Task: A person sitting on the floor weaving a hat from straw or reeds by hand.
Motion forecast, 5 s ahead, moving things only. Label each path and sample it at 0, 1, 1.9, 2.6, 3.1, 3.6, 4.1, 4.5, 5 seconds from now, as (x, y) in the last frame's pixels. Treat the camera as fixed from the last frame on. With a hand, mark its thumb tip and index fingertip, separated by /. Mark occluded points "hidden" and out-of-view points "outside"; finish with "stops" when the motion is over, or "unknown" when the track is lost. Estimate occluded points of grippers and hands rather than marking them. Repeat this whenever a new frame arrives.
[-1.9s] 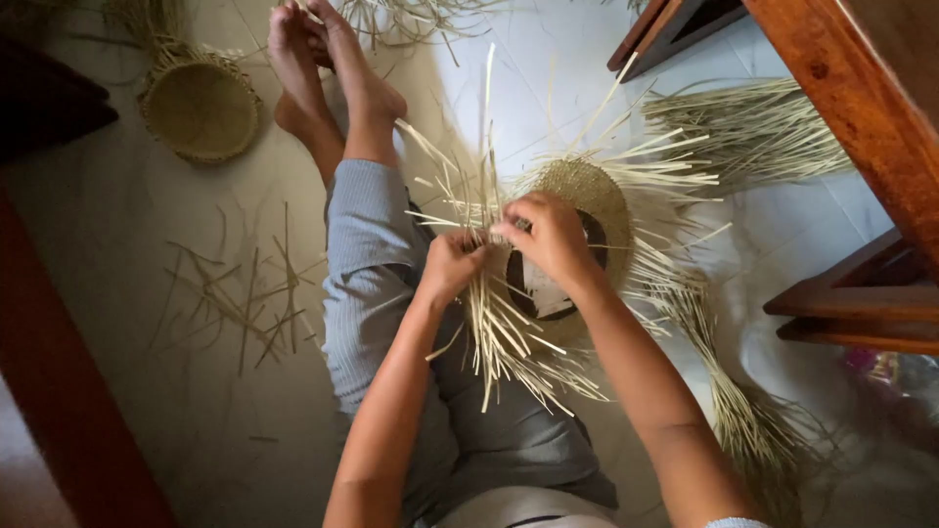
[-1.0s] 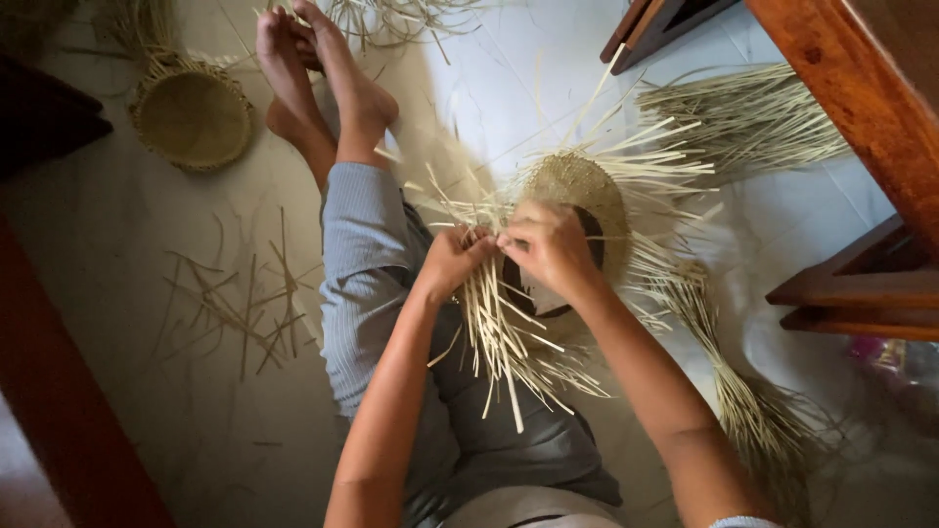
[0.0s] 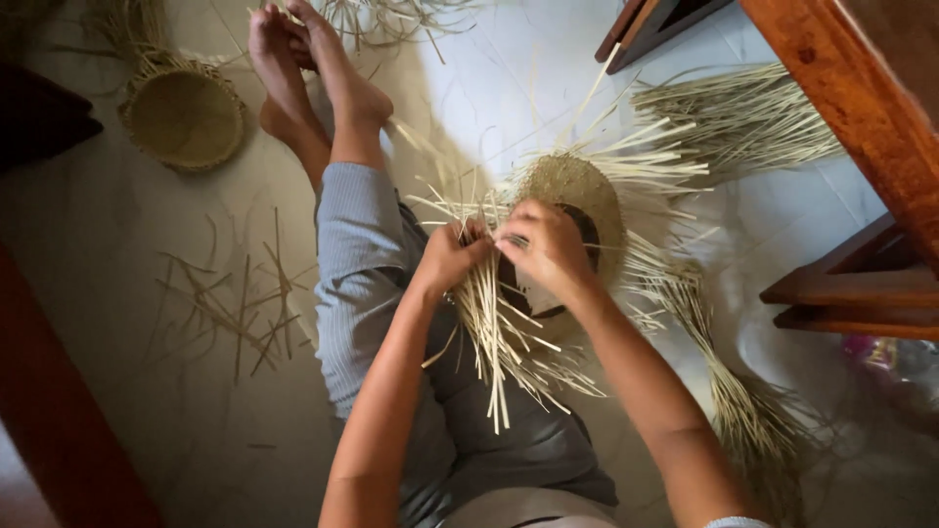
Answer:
partly woven straw hat: (547, 251) (549, 250) (551, 249) (548, 248) (544, 240) (520, 237) (526, 245) (520, 238) (519, 238)
left hand: (491, 247)/(486, 248) (500, 247)/(496, 248) (500, 247)/(487, 249) (500, 244)/(488, 245) (505, 235)/(491, 232) (488, 217)/(454, 208) (460, 238)/(456, 230) (453, 233)/(456, 228) (451, 231)/(454, 226)
right hand: (502, 245)/(504, 238) (502, 230)/(508, 212) (504, 225)/(513, 222) (501, 212)/(507, 211) (508, 232)/(507, 221) (490, 240)/(487, 237) (419, 300)/(419, 305) (494, 266)/(497, 219) (501, 219)/(494, 185)

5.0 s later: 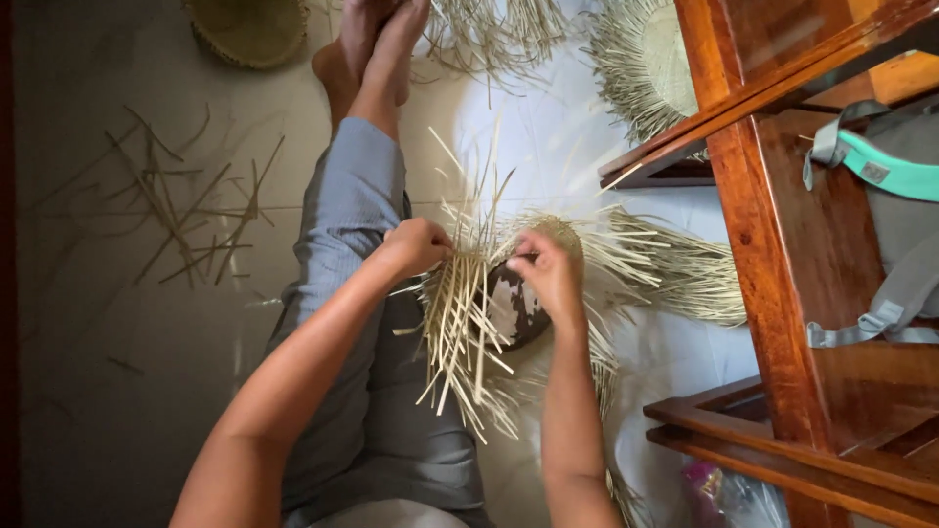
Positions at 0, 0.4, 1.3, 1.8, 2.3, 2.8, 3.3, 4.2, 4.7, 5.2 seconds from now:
partly woven straw hat: (508, 289) (506, 290) (511, 288) (511, 290) (516, 282) (520, 284) (523, 288) stops
left hand: (448, 254)/(450, 251) (448, 252)/(449, 250) (450, 248)/(455, 253) (451, 254)/(454, 247) (458, 248)/(464, 248) (461, 251)/(462, 254) (470, 260)/(463, 264) (457, 259)/(459, 262) (464, 263)/(461, 262) (468, 264)/(467, 267)
right hand: (508, 266)/(518, 236) (510, 245)/(515, 236) (459, 253)/(471, 241) (459, 247)/(469, 248) (466, 262)/(464, 257) (470, 264)/(468, 262) (479, 246)/(484, 243) (478, 265)/(481, 266) (466, 259)/(478, 259) (475, 276)/(470, 270)

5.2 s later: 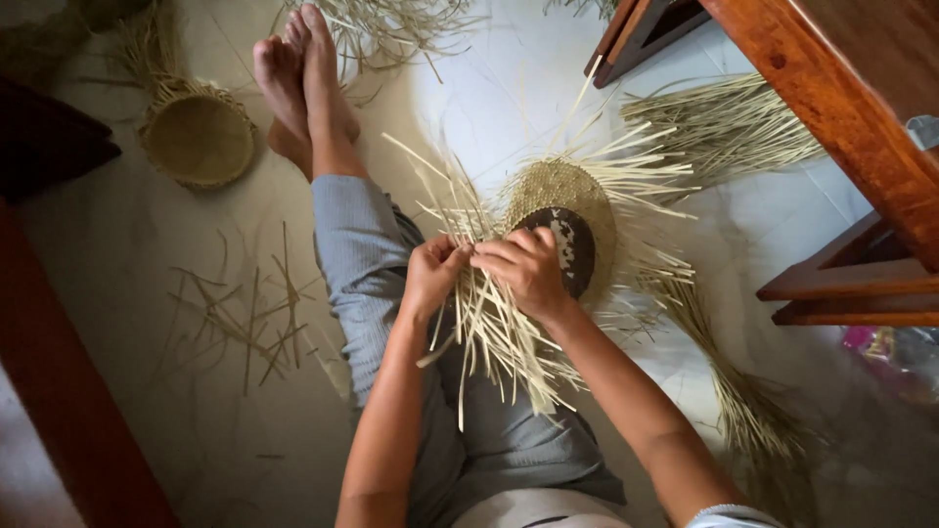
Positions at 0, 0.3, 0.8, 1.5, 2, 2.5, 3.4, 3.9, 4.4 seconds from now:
left hand: (468, 253)/(470, 255) (468, 255)/(470, 256) (467, 253)/(468, 257) (475, 253)/(474, 251) (476, 257)/(472, 262) (474, 247)/(473, 254) (487, 245)/(479, 253) stops
right hand: (481, 259)/(475, 256) (466, 228)/(469, 222) (482, 255)/(481, 258) (481, 248)/(486, 248) (475, 216)/(477, 218) (486, 245)/(486, 244) (490, 231)/(489, 226) (501, 245)/(500, 242) (486, 224)/(493, 213)

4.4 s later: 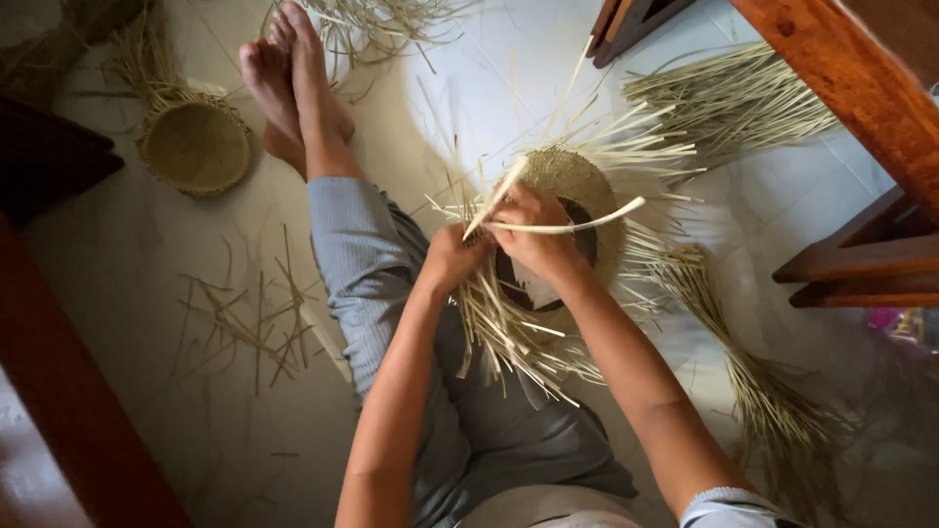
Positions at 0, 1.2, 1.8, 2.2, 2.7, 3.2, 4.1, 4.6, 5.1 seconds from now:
dark rounded weight with pale patches: (547, 254) (547, 254) (547, 254) (547, 254) (547, 254) (547, 254) (558, 241) (575, 245) (570, 250)
left hand: (489, 247)/(484, 251) (490, 245)/(485, 247) (494, 243)/(484, 241) (497, 244)/(482, 249) (494, 237)/(478, 239) (380, 273)/(410, 293) (450, 228)/(476, 224) (500, 251)/(493, 224) (501, 257)/(496, 229)
right hand: (485, 223)/(492, 210) (501, 244)/(499, 242) (495, 228)/(503, 219) (505, 240)/(508, 239) (474, 284)/(471, 274) (537, 263)/(532, 255) (592, 258)/(613, 245) (591, 245)/(620, 223) (591, 246)/(617, 224)

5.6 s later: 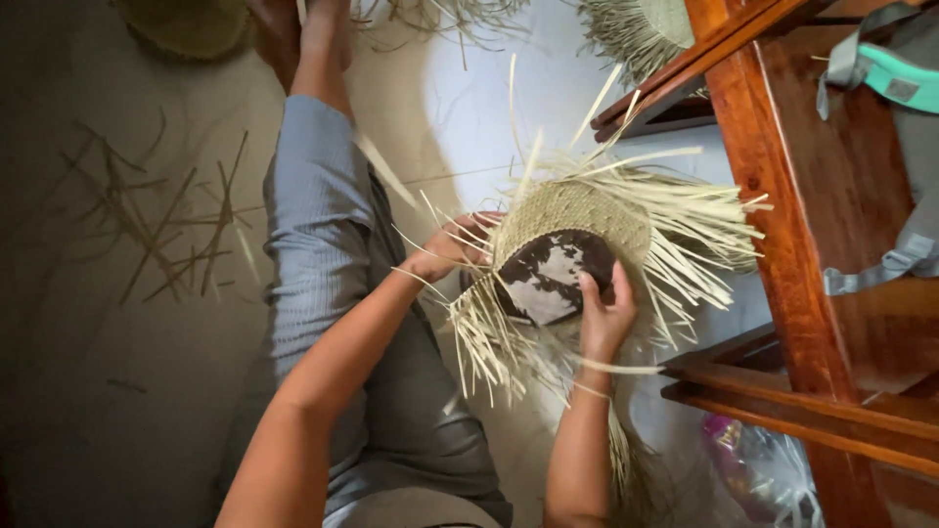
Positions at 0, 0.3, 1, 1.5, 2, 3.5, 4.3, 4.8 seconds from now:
partly woven straw hat: (559, 268) (535, 280) (557, 285) (539, 276) (542, 274) (527, 283) (513, 280) (515, 278)
dark rounded weight with pale patches: (555, 276) (533, 290) (550, 294) (525, 285) stops
left hand: (491, 270)/(491, 243) (476, 252)/(486, 235) (440, 258)/(434, 228) (492, 262)/(481, 264) (481, 231)/(455, 234) (458, 267)/(442, 250) (430, 252)/(435, 244) (426, 251)/(431, 250)
right hand: (579, 277)/(615, 264) (556, 291)/(584, 283) (561, 270)/(558, 268) (479, 306)/(488, 321) (515, 273)/(516, 271) (418, 303)/(421, 305) (440, 243)/(447, 231) (439, 248)/(450, 239)

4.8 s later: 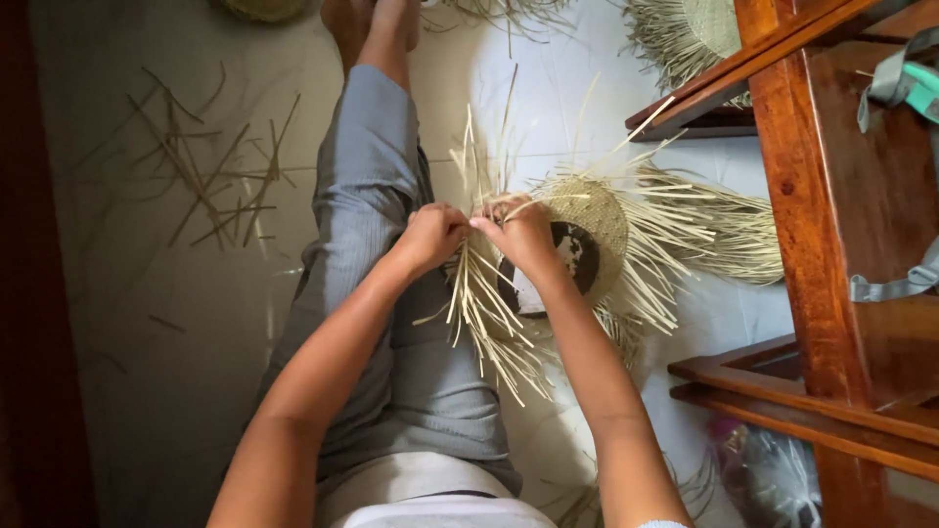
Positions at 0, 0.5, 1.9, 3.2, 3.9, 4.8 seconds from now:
partly woven straw hat: (550, 261) (554, 259) (564, 266) (561, 268) (567, 274) (569, 269)
left hand: (462, 229)/(466, 229) (471, 233)/(471, 224) (480, 239)/(483, 236) (477, 244)/(479, 242) (481, 245)/(481, 248) (490, 249)/(488, 252)
right hand: (476, 226)/(487, 218) (479, 232)/(484, 223) (491, 240)/(489, 238) (487, 238)/(497, 233) (510, 246)/(517, 240) (498, 235)/(509, 237)

